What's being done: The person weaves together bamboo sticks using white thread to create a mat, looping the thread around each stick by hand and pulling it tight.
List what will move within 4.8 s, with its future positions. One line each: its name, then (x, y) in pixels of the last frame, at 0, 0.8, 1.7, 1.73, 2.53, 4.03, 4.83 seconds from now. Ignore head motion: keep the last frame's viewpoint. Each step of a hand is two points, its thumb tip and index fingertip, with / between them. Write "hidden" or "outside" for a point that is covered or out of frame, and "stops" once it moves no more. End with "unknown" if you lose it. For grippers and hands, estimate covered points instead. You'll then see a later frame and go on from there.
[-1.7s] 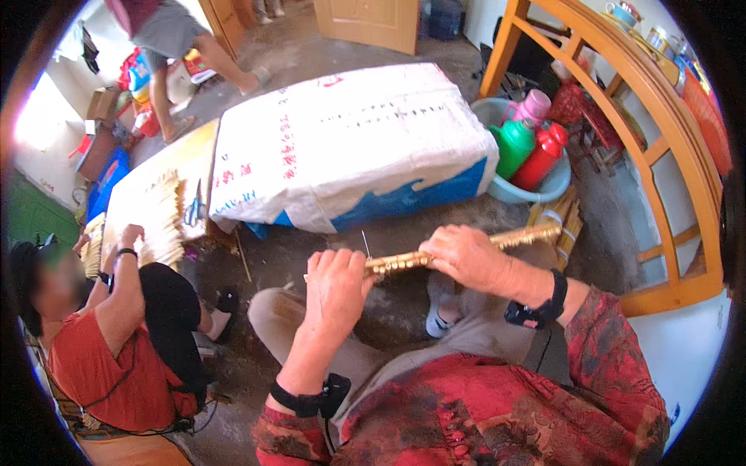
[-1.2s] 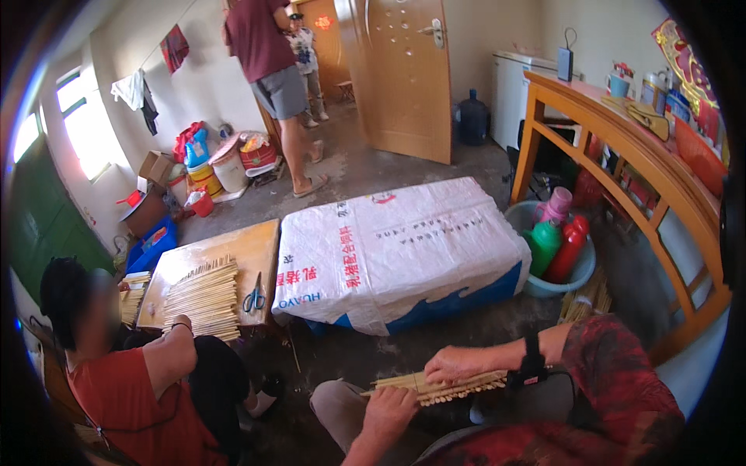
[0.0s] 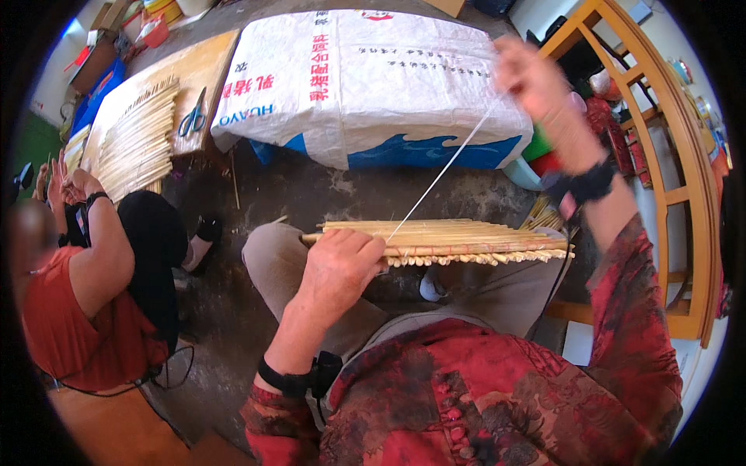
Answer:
bamboo stick mat: (437, 242) (427, 240) (420, 241) (420, 241) (408, 221) (408, 224) (420, 219)
white thread with needle: (441, 175) (381, 261) (384, 252) (384, 253) (379, 206) (439, 140) (429, 155)
left hand: (375, 265)/(377, 250) (361, 286)/(347, 272) (367, 314)/(372, 321) (367, 314)/(372, 322) (387, 285)/(385, 283) (355, 212)/(366, 201) (374, 247)/(375, 235)
right hand: (503, 47)/(490, 48) (391, 236)/(381, 235) (408, 193)/(412, 196) (410, 193)/(415, 196) (412, 138)/(406, 152) (479, 56)/(475, 59) (451, 52)/(448, 55)

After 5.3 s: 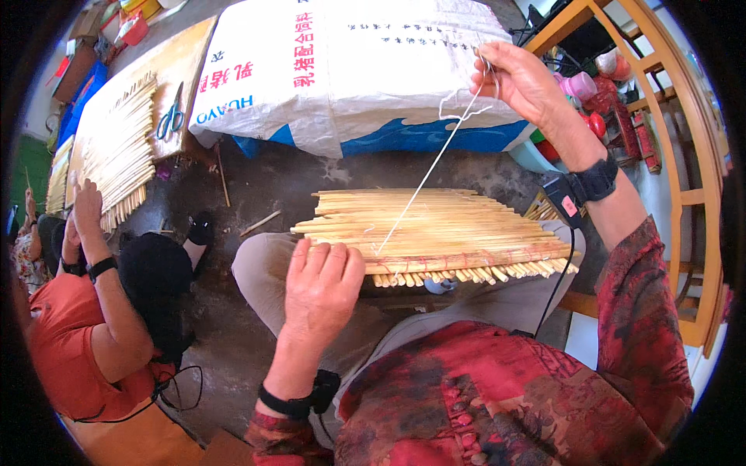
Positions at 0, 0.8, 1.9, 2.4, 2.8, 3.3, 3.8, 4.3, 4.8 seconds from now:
bamboo stick mat: (429, 233) (405, 241) (394, 246) (392, 246) (392, 245) (393, 245) (394, 244) (391, 241) (391, 238)
white thread with needle: (449, 140) (401, 214) (395, 215) stops
left hand: (354, 273)/(356, 257) (361, 327)/(356, 308) (360, 327)/(362, 319) (366, 327)/(363, 318) (368, 325)/(364, 317) (378, 334)/(363, 312) (373, 326)/(364, 315) (375, 322)/(364, 311) (372, 314)/(367, 297)
right hand: (479, 47)/(471, 56) (417, 293)/(402, 285) (419, 300)/(420, 295) (418, 297)/(422, 290) (418, 292)/(420, 289) (418, 291)/(415, 290) (414, 292)/(410, 295) (417, 290)/(413, 289) (411, 285)/(405, 277)

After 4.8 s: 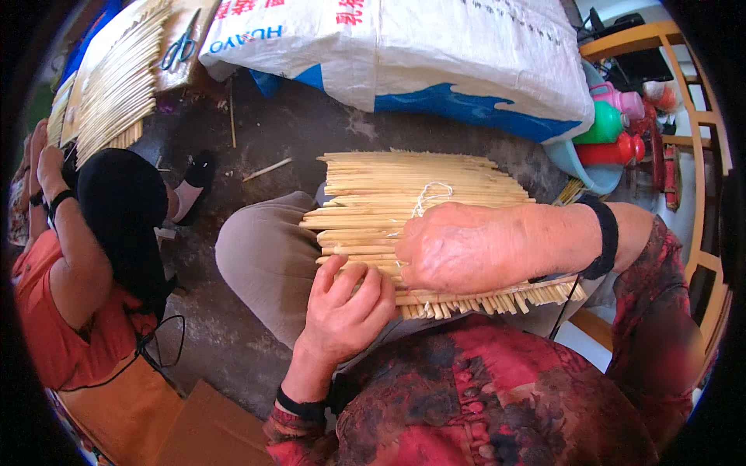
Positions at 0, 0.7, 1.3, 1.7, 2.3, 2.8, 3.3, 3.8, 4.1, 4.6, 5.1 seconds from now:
bamboo stick mat: (425, 221) (514, 214) (644, 264) (509, 185) (483, 174) (521, 170) (513, 175) (536, 180) (529, 191) (586, 275) (623, 371)
white thread with needle: (431, 193) (499, 117) (449, 201) hidden hidden hidden hidden hidden hidden hidden (500, 434)
left hand: (387, 302)/(386, 285) (491, 186)/(449, 162) (432, 297)/(409, 290) (361, 297)/(355, 312) (330, 277)/(350, 258) (429, 281)/(442, 266) (420, 303)/(425, 291) (463, 289)/(486, 276) (455, 291)/(477, 280) (478, 328)/(511, 336) (517, 427)/(521, 428)
right hand: (438, 280)/(432, 270) (563, 196)/(556, 168) (651, 249)/(666, 238) (380, 192)/(323, 167) (511, 389)/(490, 376) (576, 272)/(547, 250) (583, 266)/(563, 252) (591, 267)/(575, 253) (590, 266)/(576, 249) (547, 332)/(549, 303) (531, 444)/(541, 433)

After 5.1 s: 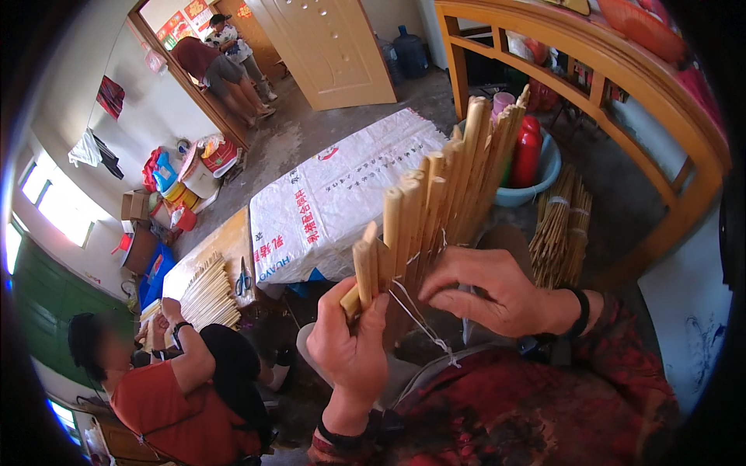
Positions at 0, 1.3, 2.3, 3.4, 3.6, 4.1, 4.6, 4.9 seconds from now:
bamboo stick mat: (434, 216) (444, 203) (474, 224) (469, 221) (445, 205) (420, 214) (416, 211) (414, 211)
white thread with needle: (425, 326) (464, 275) (499, 281) (469, 266) (467, 268) (450, 249) (452, 258) (450, 259)
left hand: (382, 292)/(359, 279) (416, 240)/(405, 224) (476, 272)/(470, 253) (450, 254)/(439, 239) (427, 243)/(418, 227) (388, 227)/(377, 218) (379, 227)/(372, 218) (379, 226)/(371, 218)
right hand: (436, 307)/(429, 293) (441, 244)/(442, 254) (507, 278)/(506, 276) (482, 259)/(483, 253) (500, 236)/(499, 238) (426, 221)/(421, 209) (405, 219)/(400, 211) (403, 221)/(397, 212)

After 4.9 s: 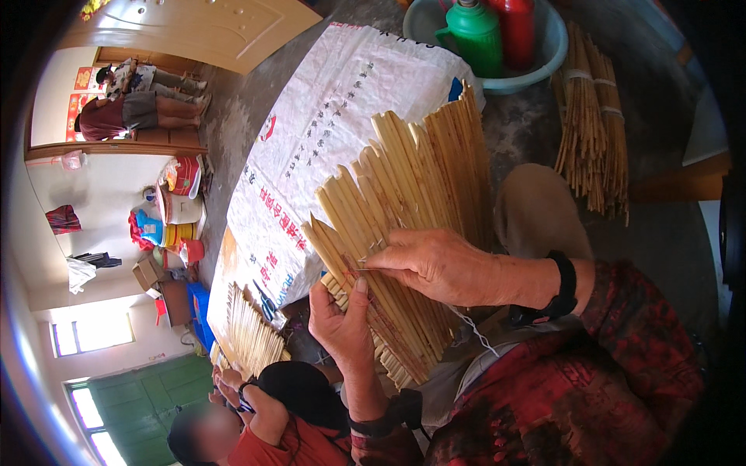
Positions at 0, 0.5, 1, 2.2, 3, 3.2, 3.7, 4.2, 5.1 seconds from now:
bamboo stick mat: (399, 227) (399, 228) (401, 226) (495, 282) (499, 277) (500, 278) (498, 271) (497, 263) (494, 260)
white thread with needle: (466, 322) (465, 318) (464, 316) (580, 352) (572, 341) (569, 338) (564, 330) (549, 331) hidden
left hand: (358, 280)/(343, 272) (359, 279)/(343, 270) (363, 278)/(347, 273) (514, 355)/(507, 350) (512, 364)/(511, 351) (512, 361)/(508, 350) (508, 340)/(499, 332) (508, 329)/(496, 321) (509, 339)/(499, 331)
right hand: (387, 278)/(372, 265) (387, 271)/(371, 263) (387, 269)/(373, 261) (581, 343)/(571, 329) (584, 341)/(581, 338) (581, 343)/(577, 338) (567, 331)/(557, 313) (565, 328)/(552, 311) (555, 329)/(540, 314)

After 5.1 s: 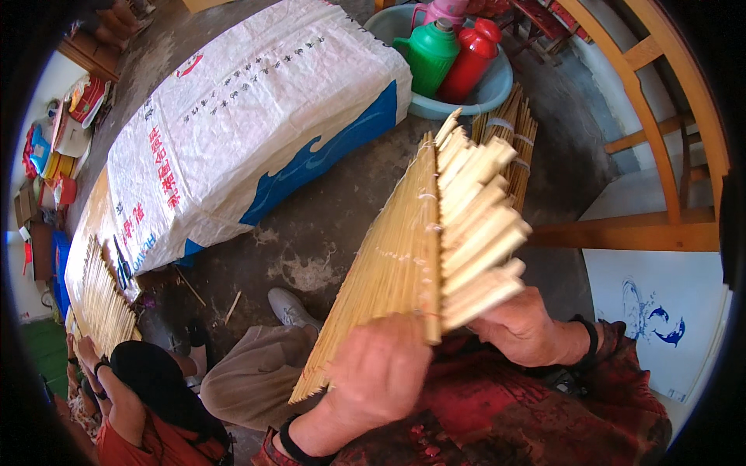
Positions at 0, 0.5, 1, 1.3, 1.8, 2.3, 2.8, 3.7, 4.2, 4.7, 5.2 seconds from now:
bamboo stick mat: (408, 245) (418, 263) (424, 275) (420, 275) (420, 256) (414, 254) (345, 297) (270, 369) (242, 361) (231, 348) (232, 339)
white thread with needle: hidden hidden hidden hidden (465, 348) (454, 324) (368, 347) (301, 402) (211, 357) (211, 329) (228, 357)
left hand: (414, 334)/(414, 320) (435, 349)/(434, 334) (448, 370)/(451, 355) (439, 360)/(443, 344) (418, 338)/(428, 317) (411, 323)/(420, 300) (293, 331)/(286, 320) (248, 379)/(226, 372) (227, 370)/(208, 360) (217, 346)/(176, 336) (228, 362)/(209, 361)
right hand: (465, 326)/(451, 308) (482, 340)/(469, 330) (488, 349)/(478, 332) (480, 345)/(472, 330) (464, 320)/(461, 330) (444, 305)/(433, 300) (458, 315)/(439, 307) (233, 366)/(247, 361) (144, 282)/(161, 295) (196, 319)/(201, 310) (212, 329)/(219, 321)

